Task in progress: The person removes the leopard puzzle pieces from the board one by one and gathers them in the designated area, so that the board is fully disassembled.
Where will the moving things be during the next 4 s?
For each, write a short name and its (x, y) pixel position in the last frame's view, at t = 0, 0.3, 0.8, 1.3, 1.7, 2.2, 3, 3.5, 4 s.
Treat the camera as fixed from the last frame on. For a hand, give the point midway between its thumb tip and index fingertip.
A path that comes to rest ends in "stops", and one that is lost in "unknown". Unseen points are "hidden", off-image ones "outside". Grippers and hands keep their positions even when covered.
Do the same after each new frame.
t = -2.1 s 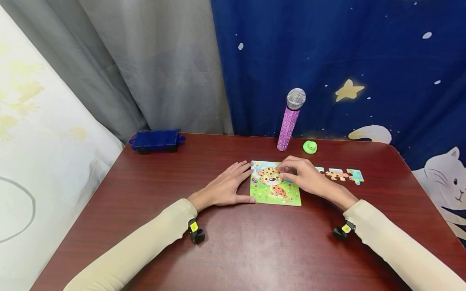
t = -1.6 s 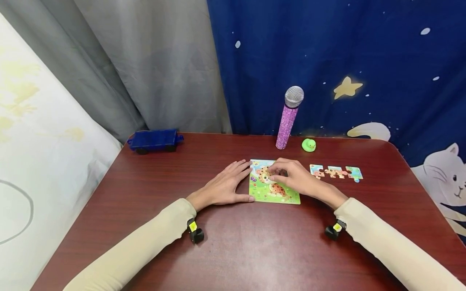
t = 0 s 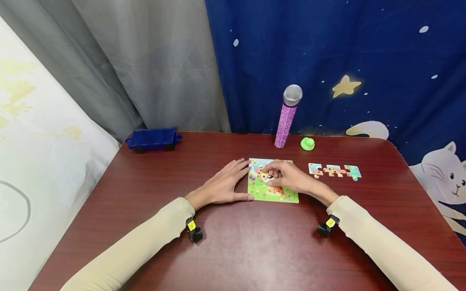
puzzle piece with leopard cheek and purple flower: (256, 175) (256, 175) (256, 175) (257, 175) (257, 176) (258, 176) (258, 177) (258, 177) (266, 172)
right hand: (261, 179) (261, 178) (262, 178) (262, 178) (260, 176) (260, 177) (261, 177) (259, 178) (267, 171)

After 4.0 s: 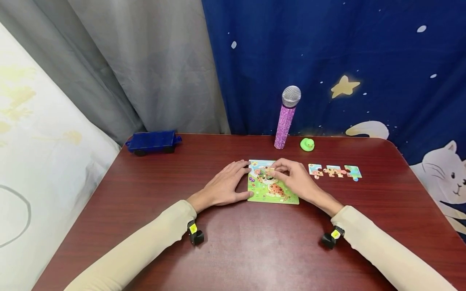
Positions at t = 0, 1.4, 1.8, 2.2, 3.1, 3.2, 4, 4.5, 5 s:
puzzle piece with leopard cheek and purple flower: (266, 173) (312, 173) (317, 176) (320, 181) (319, 184) (319, 184) (319, 184) (318, 184) (314, 185)
right hand: (267, 173) (314, 173) (320, 175) (322, 179) (320, 183) (320, 183) (320, 183) (320, 179) (309, 179)

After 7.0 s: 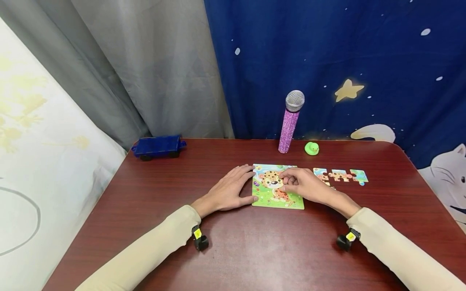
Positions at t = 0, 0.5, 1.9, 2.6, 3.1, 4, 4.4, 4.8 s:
puzzle piece with leopard nose and mouth: (276, 183) (276, 183) (276, 182) (281, 180) (295, 177) (327, 181) (337, 185) (344, 190)
right hand: (275, 185) (276, 186) (276, 182) (282, 176) (297, 175) (330, 178) (341, 182) (347, 185)

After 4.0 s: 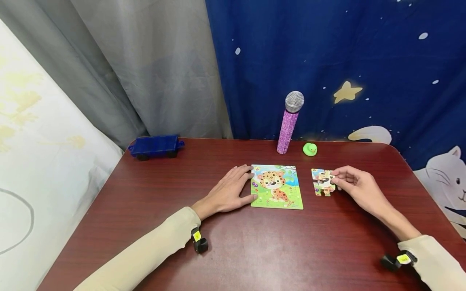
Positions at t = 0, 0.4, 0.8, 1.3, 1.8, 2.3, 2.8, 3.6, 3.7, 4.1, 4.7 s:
puzzle piece with leopard nose and mouth: (325, 182) (335, 186) (342, 190) stops
right hand: (329, 178) (340, 182) (345, 185) (346, 186) (345, 187) (344, 188) (344, 187) (312, 181) (307, 181) (295, 185) (288, 187)

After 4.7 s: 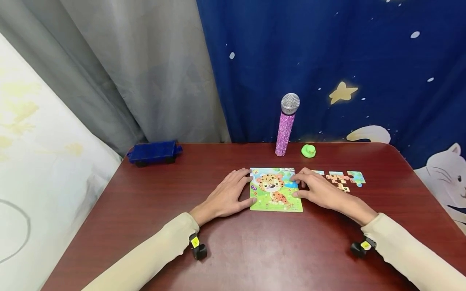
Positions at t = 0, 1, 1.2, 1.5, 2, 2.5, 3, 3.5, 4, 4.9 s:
puzzle piece with blue pond and grass: (291, 187) (291, 187) (291, 186) (291, 186) (290, 186) (291, 185) (318, 181) (346, 183) (362, 188) (363, 193)
right hand: (287, 189) (287, 190) (287, 189) (288, 189) (287, 188) (292, 187) (320, 179) (349, 178) (365, 184) (365, 190)

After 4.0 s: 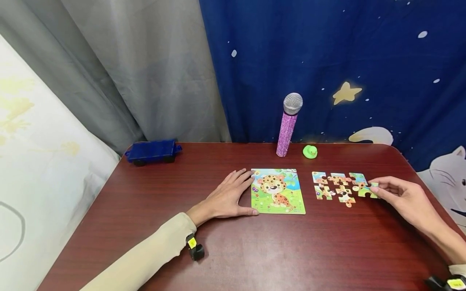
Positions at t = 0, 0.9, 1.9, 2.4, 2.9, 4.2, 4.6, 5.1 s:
right hand: (368, 186) (367, 192) (365, 193) (365, 184) (337, 186) (276, 193) (267, 199) (264, 201)

